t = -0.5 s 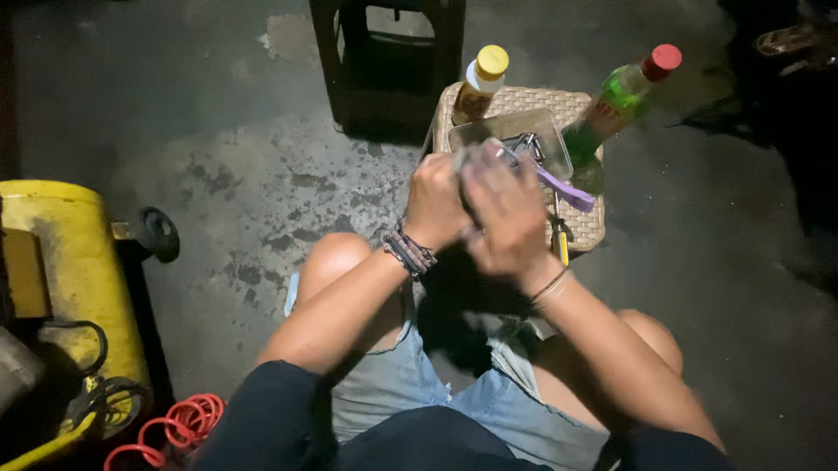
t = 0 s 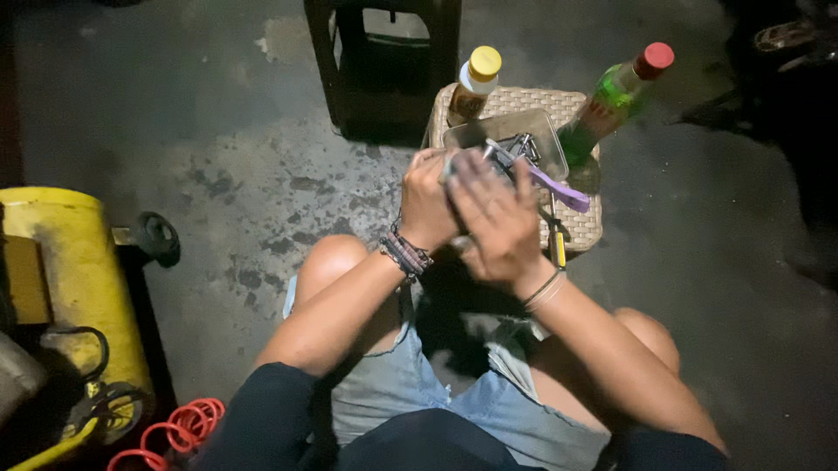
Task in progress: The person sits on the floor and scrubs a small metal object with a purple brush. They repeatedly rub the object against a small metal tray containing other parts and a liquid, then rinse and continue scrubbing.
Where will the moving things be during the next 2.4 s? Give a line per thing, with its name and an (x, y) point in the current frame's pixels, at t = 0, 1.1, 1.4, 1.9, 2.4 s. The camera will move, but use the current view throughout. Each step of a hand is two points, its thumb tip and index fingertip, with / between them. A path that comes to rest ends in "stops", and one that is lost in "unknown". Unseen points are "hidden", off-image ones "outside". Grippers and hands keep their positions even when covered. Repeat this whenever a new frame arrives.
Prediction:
left hand: (478, 174)/(468, 170) (484, 180)/(475, 178) (489, 188)/(473, 174) (499, 200)/(475, 183) (482, 183)/(474, 180)
right hand: (453, 245)/(447, 176) (462, 230)/(461, 161) (461, 232)/(461, 159) (470, 236)/(466, 162) (464, 247)/(454, 182)

